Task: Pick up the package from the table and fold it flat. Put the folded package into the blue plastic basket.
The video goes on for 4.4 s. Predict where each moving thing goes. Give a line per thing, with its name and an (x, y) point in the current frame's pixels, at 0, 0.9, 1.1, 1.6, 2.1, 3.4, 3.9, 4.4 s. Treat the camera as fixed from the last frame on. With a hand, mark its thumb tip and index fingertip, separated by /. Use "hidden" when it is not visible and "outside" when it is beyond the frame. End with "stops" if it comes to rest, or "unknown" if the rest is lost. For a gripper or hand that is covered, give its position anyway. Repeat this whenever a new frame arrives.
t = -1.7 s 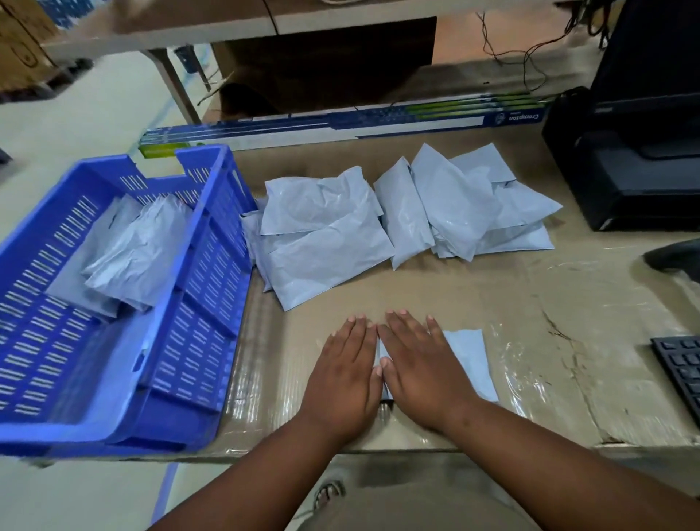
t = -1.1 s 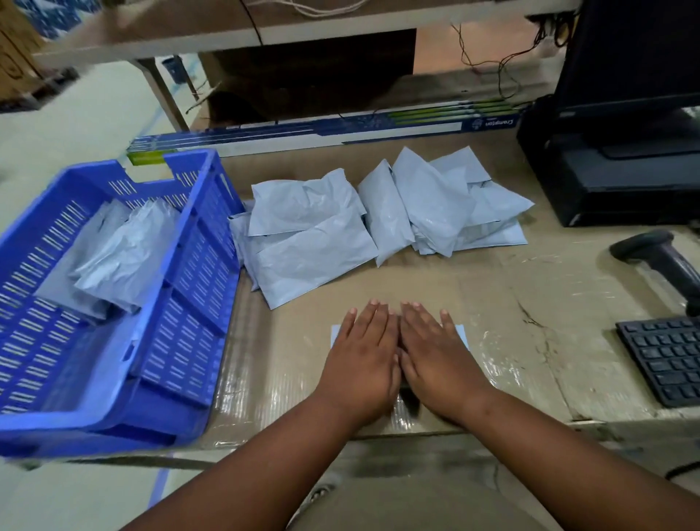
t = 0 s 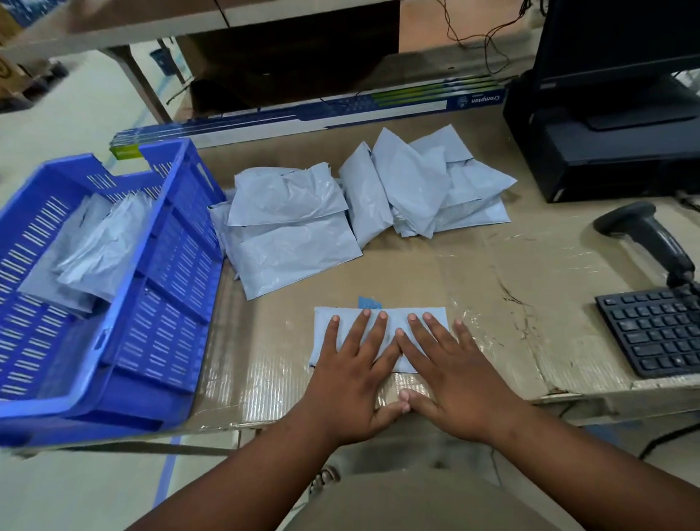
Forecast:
pale grey plastic mailer: (381, 337) (381, 323) (380, 322) (386, 323) (367, 324) (379, 321) (365, 275) (164, 148)
left hand: (403, 398)/(397, 335) (354, 367)/(334, 312) (354, 367)/(334, 312) (357, 362)/(362, 297) (341, 358)/(328, 302) (343, 345)/(329, 283) (326, 280)/(313, 278) (133, 182)/(118, 183)
right hand: (404, 389)/(405, 332) (353, 355)/(347, 309) (352, 355)/(347, 309) (350, 344)/(341, 294) (383, 347)/(394, 292) (415, 342)/(426, 288) (376, 328)/(371, 289) (188, 252)/(187, 209)

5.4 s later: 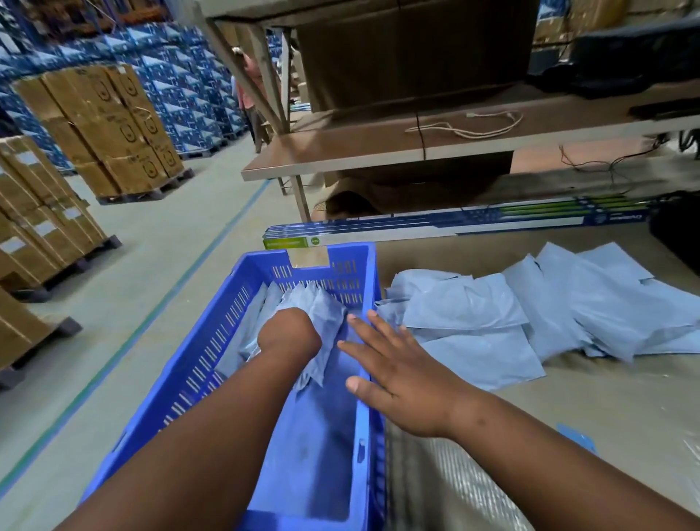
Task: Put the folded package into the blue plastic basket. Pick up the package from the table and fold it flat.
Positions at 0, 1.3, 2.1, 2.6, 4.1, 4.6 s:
pale grey plastic mailer: (479, 357) (484, 369) (619, 501) (613, 503) (637, 502) (639, 505)
left hand: (304, 337)/(302, 337) (470, 405)/(468, 351) outside/(593, 455) (671, 495)/(626, 446) (595, 491)/(564, 439) outside/(586, 472)
right hand: (351, 379)/(341, 340) (529, 417)/(512, 372) (657, 515)/(627, 456) (686, 496)/(656, 445) (603, 495)/(582, 441) outside/(611, 486)

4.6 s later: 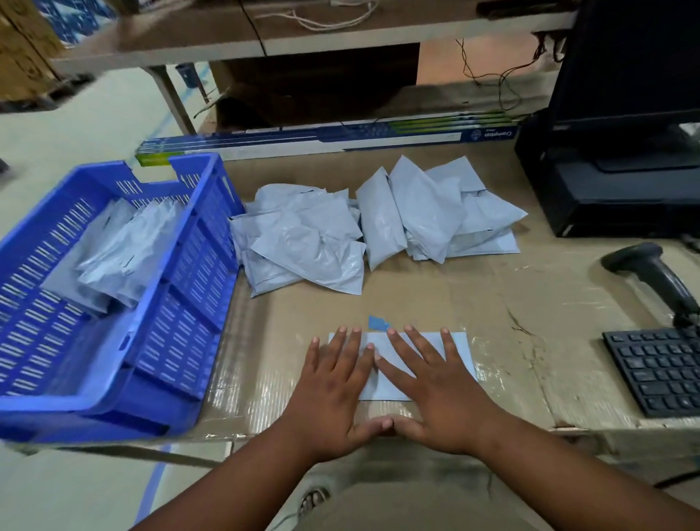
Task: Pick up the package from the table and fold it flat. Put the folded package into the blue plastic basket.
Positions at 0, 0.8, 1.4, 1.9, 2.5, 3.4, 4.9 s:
pale grey plastic mailer: (399, 366) (391, 345) (390, 345) (392, 340) (385, 344) (381, 344) (215, 182)
left hand: (385, 415)/(368, 346) (388, 385)/(368, 323) (422, 379)/(410, 319) (386, 368)/(388, 324) (344, 363)/(336, 318) (336, 349)/(328, 309) (202, 183)/(192, 183)
right hand: (388, 414)/(380, 354) (382, 380)/(376, 326) (410, 384)/(398, 330) (378, 351)/(374, 309) (423, 346)/(423, 306) (421, 348)/(424, 302) (319, 177)/(322, 175)

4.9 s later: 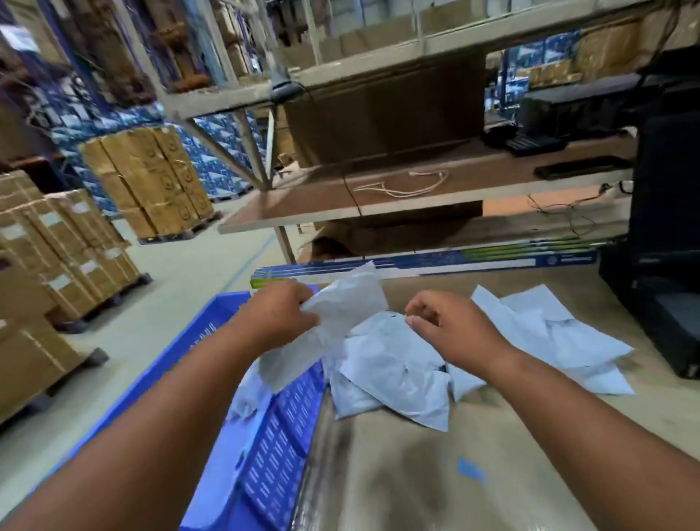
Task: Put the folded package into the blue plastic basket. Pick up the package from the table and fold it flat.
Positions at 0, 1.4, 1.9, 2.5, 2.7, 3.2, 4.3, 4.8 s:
pale grey plastic mailer: (326, 323) (264, 370) (256, 370) stops
pale grey plastic mailer: (396, 380) (396, 380) (389, 391) (475, 501) (486, 507) (460, 508) stops
left hand: (315, 321)/(306, 320) (269, 324)/(255, 333) (387, 374)/(384, 349) (458, 520)/(437, 468) (451, 482)/(444, 446) (493, 517)/(486, 465) (455, 508)/(454, 464) (455, 510)/(454, 464)
right hand: (408, 317)/(410, 315) (297, 365)/(298, 343) (398, 426)/(413, 397) (498, 505)/(487, 465) (506, 472)/(499, 433) (505, 505)/(502, 466) (462, 501)/(463, 459) (462, 501)/(462, 458)

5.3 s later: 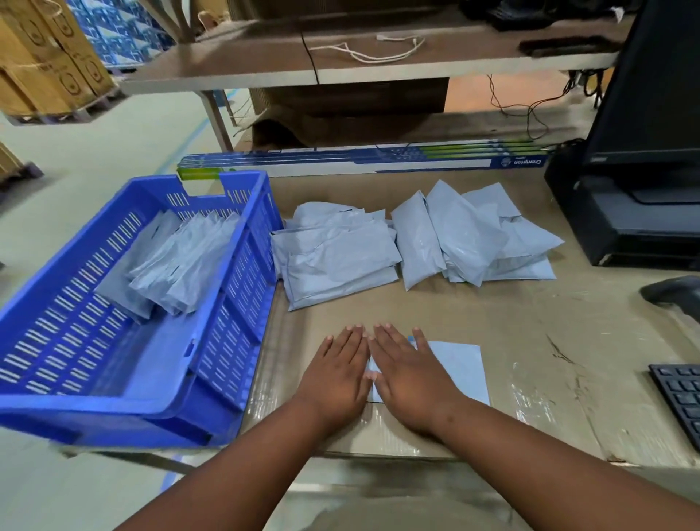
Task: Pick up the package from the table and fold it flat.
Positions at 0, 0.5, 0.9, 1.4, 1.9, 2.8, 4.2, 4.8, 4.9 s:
pale grey plastic mailer: (424, 372) (426, 375) (425, 356) (422, 356) (417, 355) (418, 353) (414, 354) (421, 352) (420, 342)
left hand: (368, 368)/(364, 334) (366, 371)/(362, 337) (370, 351)/(364, 317) (369, 377)/(364, 337) (408, 380)/(404, 339) (415, 358)/(418, 324) (401, 363)/(388, 326) (406, 361)/(413, 308) (413, 352)/(405, 319)
right hand: (374, 369)/(372, 336) (372, 373)/(371, 339) (381, 357)/(379, 326) (379, 388)/(378, 341) (412, 379)/(415, 332) (421, 353)/(410, 314) (424, 364)/(428, 322) (436, 361)/(436, 324) (430, 358)/(430, 320)

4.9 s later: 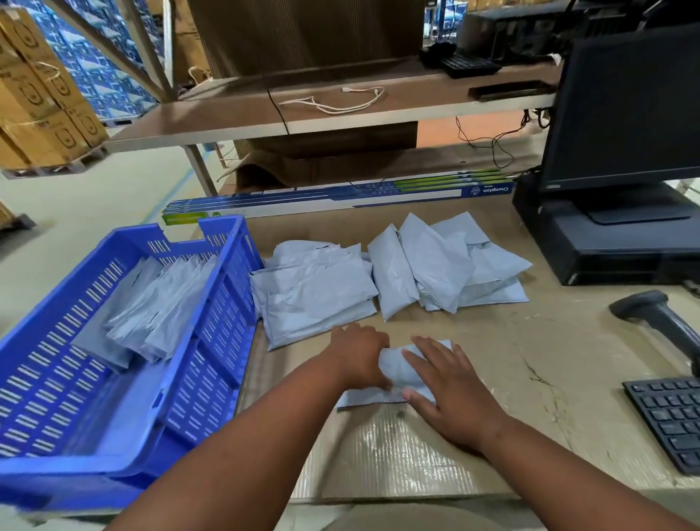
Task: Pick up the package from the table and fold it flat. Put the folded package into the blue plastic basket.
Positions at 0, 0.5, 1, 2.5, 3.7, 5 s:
pale grey plastic mailer: (396, 374) (303, 293) (150, 259) (174, 301) stops
pale grey plastic mailer: (329, 285) (329, 285) (329, 285) (295, 289) (394, 386) (412, 422)
pale grey plastic mailer: (325, 322) (325, 322) (325, 322) (325, 322) (349, 341) (334, 329)
left hand: (391, 385)/(382, 351) (305, 293)/(289, 289) (145, 269)/(134, 263) (264, 255)/(257, 246) (380, 411)/(383, 361) (400, 450)/(392, 389)
right hand: (407, 390)/(406, 351) (316, 321)/(311, 282) (178, 298)/(175, 280) (289, 281)/(287, 256) (411, 405)/(399, 356) (428, 450)/(429, 390)

